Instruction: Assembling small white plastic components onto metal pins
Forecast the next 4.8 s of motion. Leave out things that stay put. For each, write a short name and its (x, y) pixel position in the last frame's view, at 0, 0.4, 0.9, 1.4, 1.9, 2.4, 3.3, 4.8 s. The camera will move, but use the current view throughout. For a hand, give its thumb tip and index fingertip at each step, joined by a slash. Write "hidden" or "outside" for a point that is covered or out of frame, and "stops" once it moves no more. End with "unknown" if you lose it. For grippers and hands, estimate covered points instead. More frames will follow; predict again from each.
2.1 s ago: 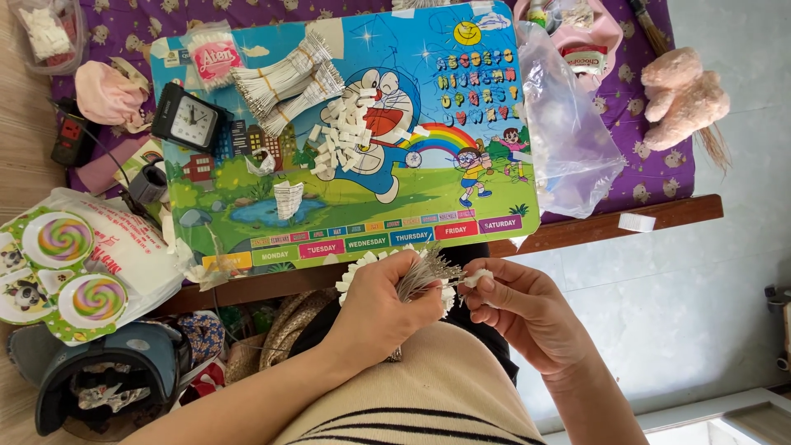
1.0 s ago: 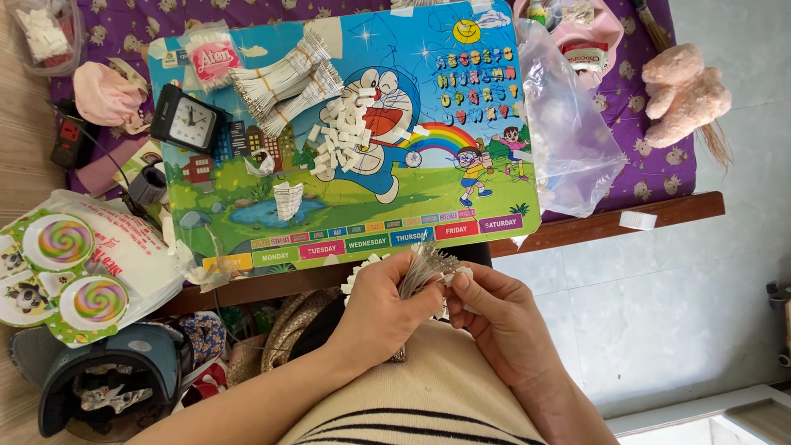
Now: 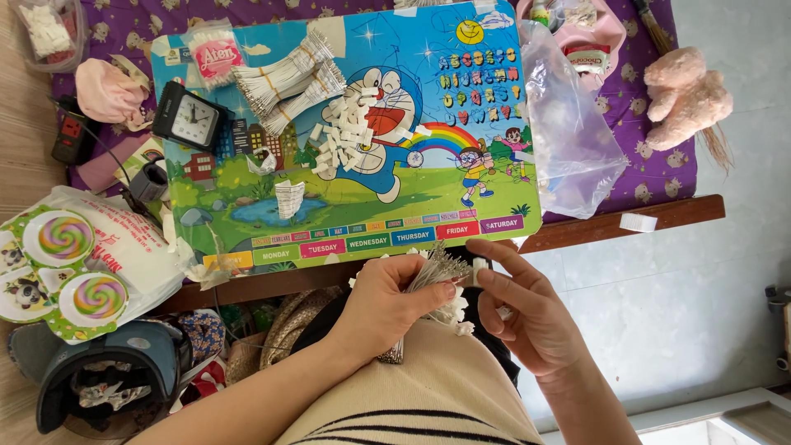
small white plastic connectors: (480, 271) (479, 266) (478, 266) (476, 273) (471, 274) (465, 272) (471, 268) (463, 271)
left hand: (455, 288)/(456, 287) (456, 288)/(454, 286) (454, 286)/(448, 292) (447, 291)/(440, 268) (440, 294)/(437, 273) (438, 284)/(443, 256) (447, 277)/(451, 242) (451, 281)/(442, 290)
right hand: (483, 278)/(468, 246) (484, 264)/(480, 255) (467, 272)/(462, 264) (466, 279)/(465, 275) (463, 278)/(458, 272) (453, 273)/(451, 275) (461, 272)/(454, 270) (468, 268)/(458, 272)

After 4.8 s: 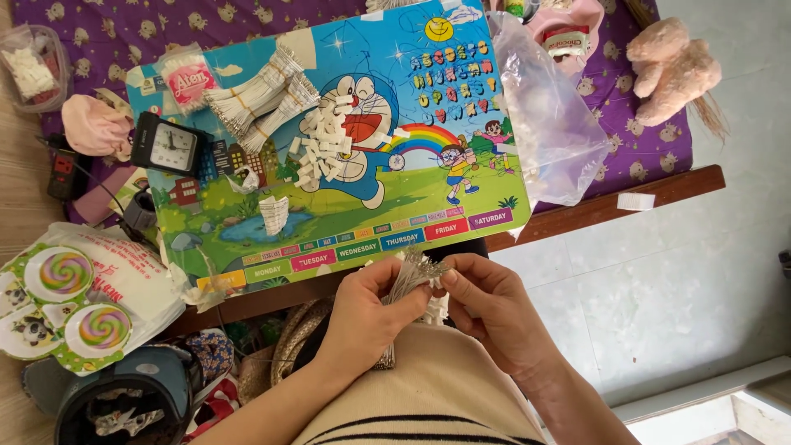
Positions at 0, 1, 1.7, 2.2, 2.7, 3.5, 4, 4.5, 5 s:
bundle of white wires with metal pins: (404, 290) (408, 294) (400, 288) (397, 285) (395, 288) (380, 275) (302, 216) (277, 233) (309, 190)
small white plastic connectors: (442, 277) (480, 266) (456, 266) (450, 272) (442, 280) (417, 270) hidden hidden hidden
handful of white plastic connectors: (328, 131) (328, 131) (328, 131) (328, 131) (328, 131) (328, 131) (328, 131) (338, 131) (357, 108)
left hand: (430, 289)/(421, 299) (423, 273)/(431, 277) (423, 282)/(424, 283) (420, 286)/(412, 300) (423, 289)/(414, 306) (403, 267)/(404, 277) (263, 196)/(274, 191) (247, 233)/(261, 226) (306, 190)/(323, 200)
right hand: (447, 274)/(439, 279) (481, 256)/(467, 239) (459, 273)/(449, 241) (447, 281)/(448, 244) (445, 289)/(444, 272) (427, 273)/(426, 263) (401, 137)/(421, 110) (303, 140)/(312, 130) (343, 94)/(343, 108)

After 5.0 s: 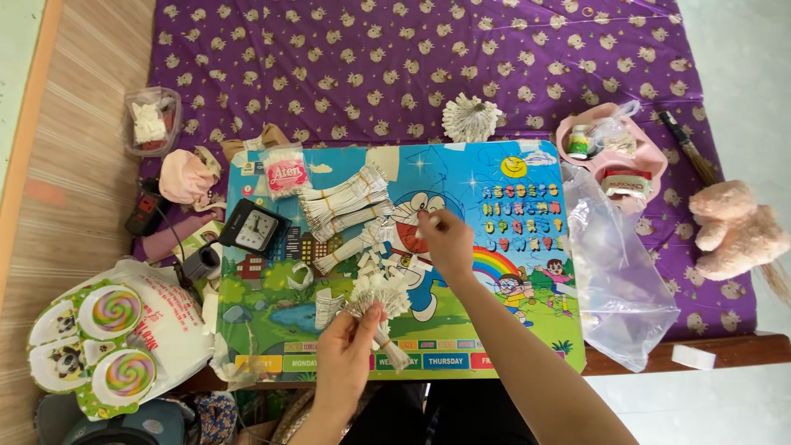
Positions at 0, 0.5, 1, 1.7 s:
bundle of white wires with metal pins: (378, 309) (396, 297) (403, 299) (415, 273)
handful of white plastic connectors: (429, 224) (463, 239) (465, 267) hidden
left hand: (377, 311)/(388, 320) (395, 299)/(400, 280) (407, 295)/(407, 308) (424, 274)/(426, 269)
right hand: (422, 215)/(418, 226) (457, 217)/(450, 211) (447, 248)/(445, 250) outside

